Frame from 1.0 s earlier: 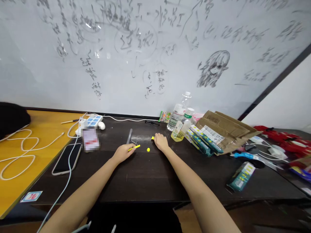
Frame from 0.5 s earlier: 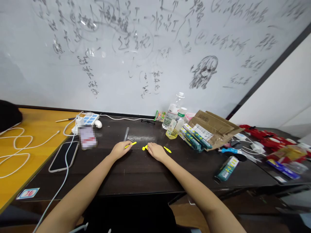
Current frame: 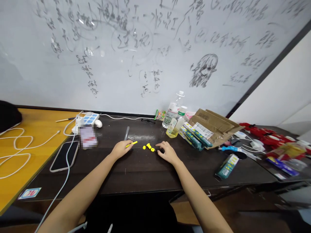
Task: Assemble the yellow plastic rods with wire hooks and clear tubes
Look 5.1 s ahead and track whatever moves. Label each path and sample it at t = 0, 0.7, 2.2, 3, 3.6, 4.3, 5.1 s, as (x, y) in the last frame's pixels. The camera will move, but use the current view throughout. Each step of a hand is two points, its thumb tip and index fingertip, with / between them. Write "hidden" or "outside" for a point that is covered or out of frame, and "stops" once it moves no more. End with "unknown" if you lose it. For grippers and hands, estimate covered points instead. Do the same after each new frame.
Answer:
long yellow plastic rod: (132, 144) (133, 144) (128, 141) (130, 143) (131, 139) (130, 142) (126, 138)
left hand: (133, 145)/(134, 145) (134, 145)/(136, 146) (131, 141)/(131, 139) (132, 143)/(133, 141) (130, 142)/(132, 139) (132, 142)/(133, 141) (128, 139)/(129, 138)
right hand: (158, 150)/(156, 147) (139, 145)/(138, 142) (147, 145)/(146, 146) (147, 144)/(147, 144) (147, 144)/(147, 144) (161, 139)/(158, 137) (136, 140)/(134, 141)

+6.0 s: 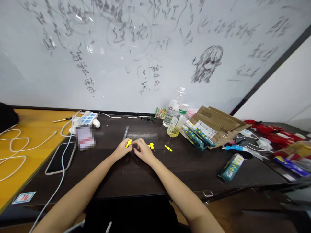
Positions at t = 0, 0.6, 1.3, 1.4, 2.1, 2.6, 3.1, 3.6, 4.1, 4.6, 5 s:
long yellow plastic rod: (129, 143) (130, 142) (131, 147) (131, 147) (132, 150) (134, 138) (133, 139) (131, 141) (127, 141) (132, 140) (134, 149)
metal wire hook: (134, 145) (134, 144) (134, 149) (134, 150) (133, 154) (140, 143) (139, 146) (124, 133) (119, 134) hidden hidden
left hand: (133, 148)/(132, 145) (133, 146)/(133, 145) (134, 148)/(132, 151) (134, 148)/(133, 151) (131, 150)/(135, 147) (125, 137)/(127, 139) (129, 139)/(129, 141) (129, 140)/(131, 139) (132, 140)/(130, 143) (131, 141)/(130, 145) (134, 147)/(133, 151)
right hand: (135, 149)/(133, 146) (136, 146)/(136, 147) (135, 146)/(137, 147) (135, 146)/(137, 148) (133, 148)/(137, 148) (143, 139)/(146, 142) (141, 140)/(144, 143) (137, 144)/(140, 146) (136, 146)/(138, 147) stops

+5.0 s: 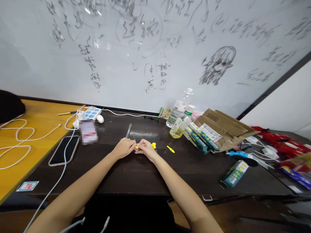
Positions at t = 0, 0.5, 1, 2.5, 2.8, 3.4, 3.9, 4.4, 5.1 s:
left hand: (136, 145)/(135, 149) (136, 146)/(134, 149) (136, 146)/(135, 148) (134, 148)/(133, 148) stops

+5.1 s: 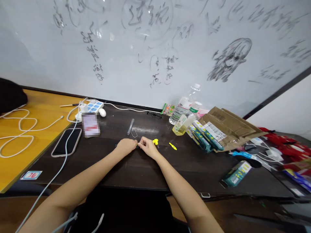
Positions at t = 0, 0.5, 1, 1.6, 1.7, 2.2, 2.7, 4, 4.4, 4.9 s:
long yellow plastic rod: hidden (136, 143) (135, 144) (137, 145) (137, 145) (136, 143) (134, 139) (136, 141) (142, 129) (133, 136)
metal wire hook: hidden hidden hidden hidden hidden hidden hidden hidden (133, 125) (128, 139)
left hand: (136, 144)/(133, 145) (137, 144)/(134, 146) (137, 145)/(133, 145) (138, 146)/(134, 147) (139, 146)/(134, 146) (139, 144)/(135, 147) (140, 138)/(137, 144) (138, 141)/(139, 135) (134, 132)/(132, 129) (135, 132)/(136, 133)
right hand: (139, 144)/(141, 146) (138, 143)/(142, 143) (139, 144)/(141, 145) (139, 144)/(142, 145) (139, 144)/(142, 145) (139, 142)/(141, 144) (140, 144)/(138, 137) (139, 144)/(138, 140) (143, 136)/(147, 135) (132, 151)/(136, 150)

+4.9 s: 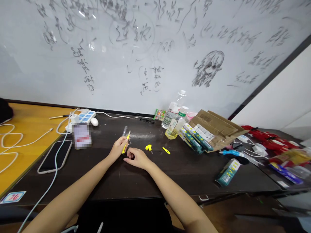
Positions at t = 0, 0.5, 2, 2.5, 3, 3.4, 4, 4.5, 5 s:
short tapered yellow plastic rod: (166, 150) hidden (139, 145) stops
metal wire hook: (121, 147) (117, 163) hidden hidden hidden hidden hidden hidden hidden
left hand: (128, 140)/(129, 140) (128, 143)/(132, 142) (134, 148)/(133, 149) (133, 147)/(133, 146) (132, 146)/(134, 145) (133, 146)/(134, 145) (132, 147)/(134, 147) (131, 144)/(132, 142) (133, 147)/(135, 145)
right hand: (126, 160)/(130, 158) (159, 147)/(159, 144) (136, 146)/(139, 146) (139, 146)/(140, 145) (139, 142)/(138, 145) (138, 143)/(138, 144) stops

